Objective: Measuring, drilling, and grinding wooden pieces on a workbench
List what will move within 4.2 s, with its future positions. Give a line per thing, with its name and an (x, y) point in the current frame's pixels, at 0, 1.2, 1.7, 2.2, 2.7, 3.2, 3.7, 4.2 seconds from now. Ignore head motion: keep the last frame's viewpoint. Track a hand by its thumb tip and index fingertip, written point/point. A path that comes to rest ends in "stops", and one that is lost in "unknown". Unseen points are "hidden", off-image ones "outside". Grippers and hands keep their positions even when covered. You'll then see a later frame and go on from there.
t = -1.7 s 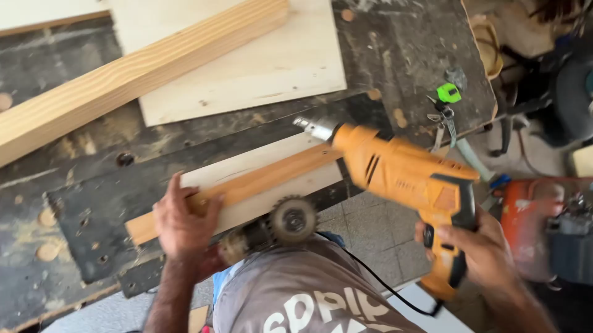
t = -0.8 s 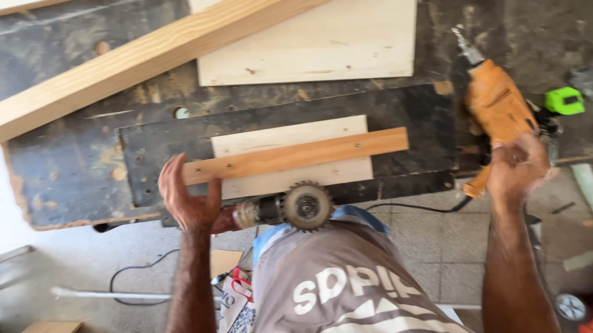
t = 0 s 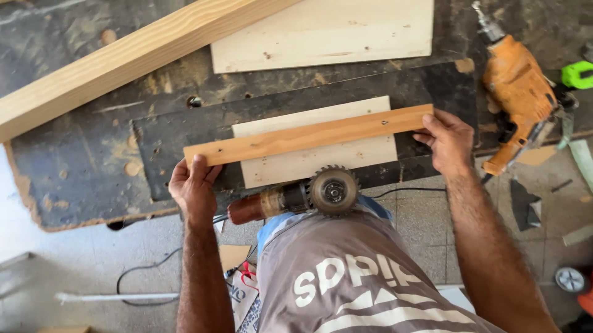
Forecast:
orange electric drill: (519, 88) (519, 88) (519, 88) (538, 82) (538, 86) (531, 89) stops
green tape measure: (578, 75) (578, 75) (578, 75) (578, 75) (578, 75) (577, 67) (480, 123) (403, 218)
thin orange-brown wooden strip: (309, 137) (314, 137) (322, 137) stops
left hand: (197, 157)/(196, 158) (176, 158)/(185, 164) (221, 130)/(215, 123) (284, 160)/(278, 153) (287, 186)/(283, 178) (290, 202)/(286, 196) (381, 207)/(372, 188) (398, 233)/(382, 221)
right hand: (425, 117)/(430, 110) (433, 121)/(431, 116) (529, 141)/(548, 151) (580, 129)/(533, 104) (534, 128)/(524, 129) (555, 66)/(585, 61) (490, 142)/(466, 113) (392, 229)/(379, 205)

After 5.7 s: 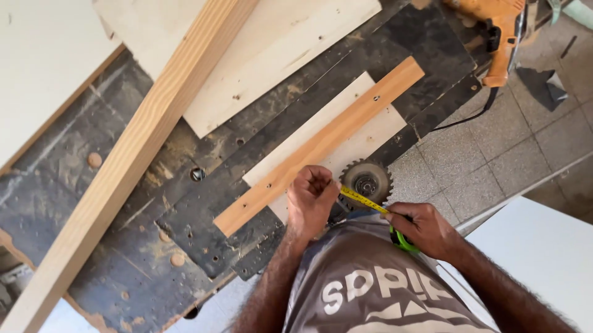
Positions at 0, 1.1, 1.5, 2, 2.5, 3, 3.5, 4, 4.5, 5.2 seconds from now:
green tape measure: (404, 240) (402, 238) (397, 237) (400, 236) (403, 239) (399, 247) (251, 165) (238, 148) (239, 150) (259, 119)
left hand: (334, 182)/(331, 179) (334, 165)/(333, 169) (329, 169)/(331, 171) (331, 165)/(331, 167) (329, 166)/(331, 168) (323, 176)/(334, 184) (238, 186)/(241, 177) (224, 213)/(227, 205) (230, 204)/(230, 197) (205, 210)/(205, 202)
right hand: (389, 218)/(386, 227) (374, 211)/(373, 224) (370, 213)/(368, 224) (370, 214)/(369, 226) (373, 217)/(373, 229) (381, 216)/(379, 232) (242, 134)/(246, 150) (232, 122)/(233, 134) (231, 126)/(233, 132) (251, 91)/(253, 100)

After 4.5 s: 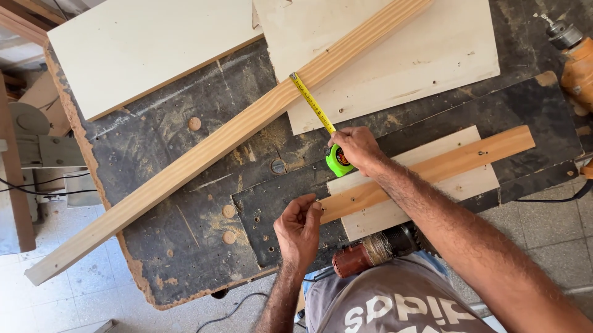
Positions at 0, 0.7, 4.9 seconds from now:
green tape measure: (340, 159) (385, 138) (399, 109)
long thick pine beam: (227, 137) (227, 137) (207, 224)
left hand: (316, 204)/(314, 198) (292, 202)/(292, 195) (190, 250)/(152, 241)
right hand: (331, 134)/(328, 140) (373, 110)/(368, 119) (377, 255)/(391, 244)

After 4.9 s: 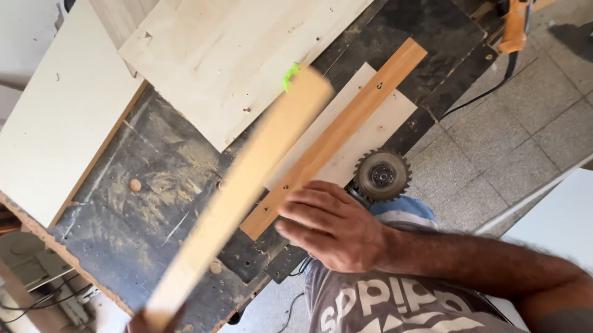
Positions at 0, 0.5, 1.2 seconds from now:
orange electric drill: (514, 23) (514, 23) outside
long thick pine beam: (190, 264) (161, 174) (187, 120)
left hand: (186, 293)/(152, 300) (176, 188)/(142, 192) (319, 171)/(304, 165)
right hand: (284, 238)/(281, 225) (437, 199)/(437, 191) outside

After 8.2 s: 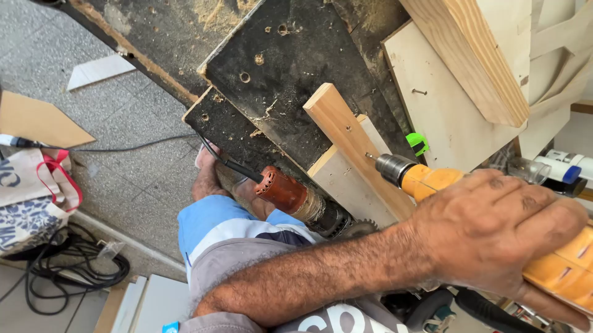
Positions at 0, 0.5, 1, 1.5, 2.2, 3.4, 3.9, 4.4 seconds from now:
orange electric drill: (500, 217) (548, 309) outside (430, 277) (461, 238) stops
left hand: outside/(577, 208) outside/(561, 270) outside outside (304, 263)/(301, 236) (313, 224)/(318, 177) (309, 220)/(317, 171) (320, 225)/(330, 188)

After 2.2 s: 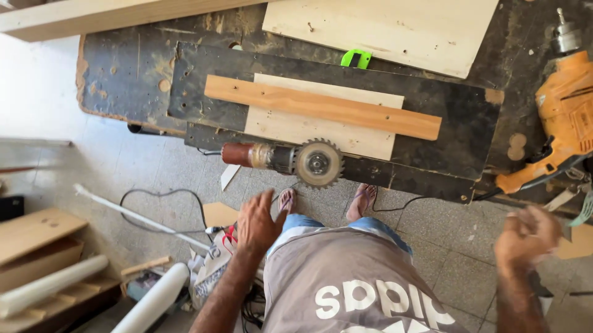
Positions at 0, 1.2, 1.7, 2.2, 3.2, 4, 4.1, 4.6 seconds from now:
left hand: (286, 210)/(273, 189) (282, 177)/(270, 143) (284, 177)/(272, 140) (283, 175)/(266, 142) (286, 180)/(269, 146) (278, 176)/(269, 141) (277, 181)/(266, 144) (276, 179)/(260, 148)
right hand: (517, 213)/(530, 205) (326, 269)/(328, 269) unknown

